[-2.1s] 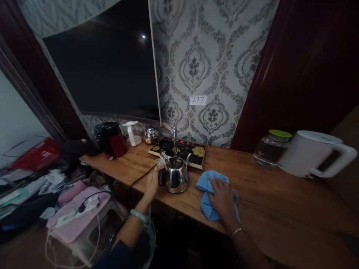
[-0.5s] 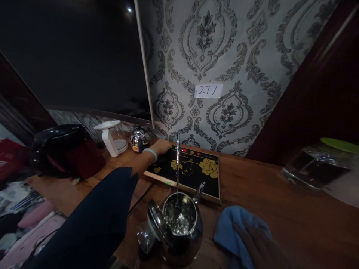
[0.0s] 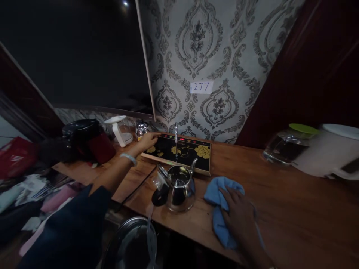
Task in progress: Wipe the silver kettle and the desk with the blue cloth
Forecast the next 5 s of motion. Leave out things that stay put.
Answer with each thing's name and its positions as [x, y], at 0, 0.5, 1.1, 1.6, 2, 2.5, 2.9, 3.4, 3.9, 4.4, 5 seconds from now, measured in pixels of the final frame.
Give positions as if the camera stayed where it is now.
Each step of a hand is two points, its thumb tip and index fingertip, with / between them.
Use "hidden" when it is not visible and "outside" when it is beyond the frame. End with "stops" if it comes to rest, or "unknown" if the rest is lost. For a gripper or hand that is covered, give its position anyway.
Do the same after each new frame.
silver kettle with clear lid knob: [179, 190] [179, 190] [183, 192] [182, 194] [180, 194] [182, 195] [185, 194] [185, 198] [192, 201] [207, 203] [203, 212]
blue cloth: [223, 205] [223, 205] [223, 205] [223, 205] [220, 200] [196, 193] [192, 244] [137, 190] [173, 186] [182, 199] [175, 198]
left hand: [157, 138]/[161, 136] [152, 195]/[142, 181] [177, 170]/[178, 159] [172, 176]/[169, 162] [165, 191]/[163, 182] [175, 206]/[174, 195] outside/[179, 239] [140, 190]/[138, 177] [180, 187]/[180, 175] [185, 211]/[193, 198] [174, 206]/[178, 194]
right hand: [226, 205]/[219, 189] [224, 203]/[219, 188] [224, 203]/[218, 188] [224, 203]/[219, 188] [226, 203]/[218, 188] [206, 193]/[201, 173] [204, 262]/[200, 226] [174, 227]/[172, 210] [184, 219]/[181, 225] [207, 229]/[201, 232] [208, 228]/[202, 234]

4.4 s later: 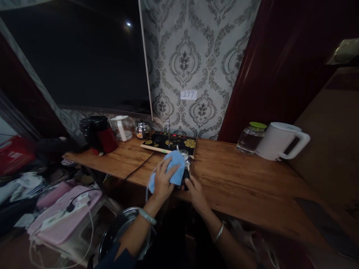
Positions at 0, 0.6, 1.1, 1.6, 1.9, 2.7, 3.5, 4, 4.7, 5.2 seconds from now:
blue cloth: [171, 170] [167, 172] [168, 161] [167, 189] [177, 203] [194, 172] [171, 199] [170, 162] [170, 175] [170, 169]
left hand: [173, 173]/[178, 163] [166, 174]/[169, 166] [172, 159]/[175, 153] [166, 187]/[169, 175] [177, 193]/[177, 185] [190, 181]/[188, 180] [173, 191]/[164, 181] [176, 154]/[178, 147] [174, 183]/[180, 171] [173, 174]/[180, 161]
right hand: [185, 177]/[183, 184] [186, 178]/[183, 185] [186, 178]/[182, 186] [185, 177]/[182, 185] [193, 199]/[198, 175] [196, 174]/[193, 158] [177, 209]/[183, 177] [183, 180]/[179, 182] [183, 181]/[179, 176] [183, 181]/[178, 176]

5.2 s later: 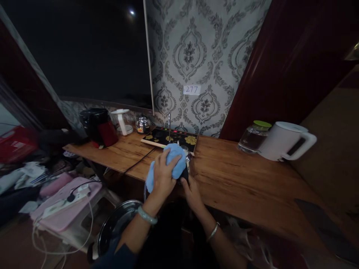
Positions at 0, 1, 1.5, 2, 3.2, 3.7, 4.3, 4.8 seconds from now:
blue cloth: [169, 164] [169, 171] [170, 164] [166, 172] [173, 179] [166, 167] [167, 178] [173, 179]
left hand: [172, 170]/[180, 157] [172, 176]/[178, 169] [175, 160]/[175, 150] [170, 166]/[168, 157] [179, 187]/[185, 178] [167, 162]/[166, 153] [169, 169]/[171, 163] [173, 166]/[172, 159]
right hand: [181, 177]/[177, 172] [182, 177]/[177, 174] [182, 177]/[178, 175] [184, 177]/[180, 178] [194, 177]/[188, 179] [193, 177]/[190, 181] [193, 177]/[188, 180] [185, 177]/[180, 176]

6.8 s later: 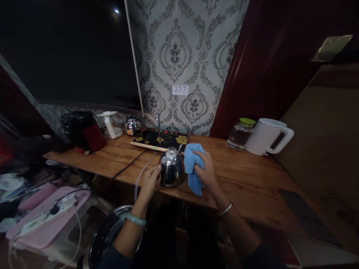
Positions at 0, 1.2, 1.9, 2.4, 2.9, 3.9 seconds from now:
blue cloth: [194, 167] [170, 191] [188, 177] [165, 208] [133, 191] [146, 185]
left hand: [162, 165]/[160, 177] [161, 165]/[159, 178] [158, 177]/[156, 172] [163, 205]/[154, 183] [130, 181]/[122, 170] [146, 175]/[139, 167]
right hand: [195, 166]/[191, 154] [170, 203]/[166, 187] [191, 180]/[190, 165] [173, 213]/[166, 193] [168, 188]/[167, 179] [173, 177]/[174, 178]

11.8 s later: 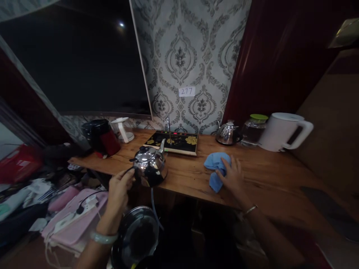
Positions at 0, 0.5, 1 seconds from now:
silver kettle with black lid knob: [150, 166] [165, 166] [179, 166]
right hand: [217, 169]/[220, 159] [218, 185]/[214, 179] [215, 186]/[211, 182]

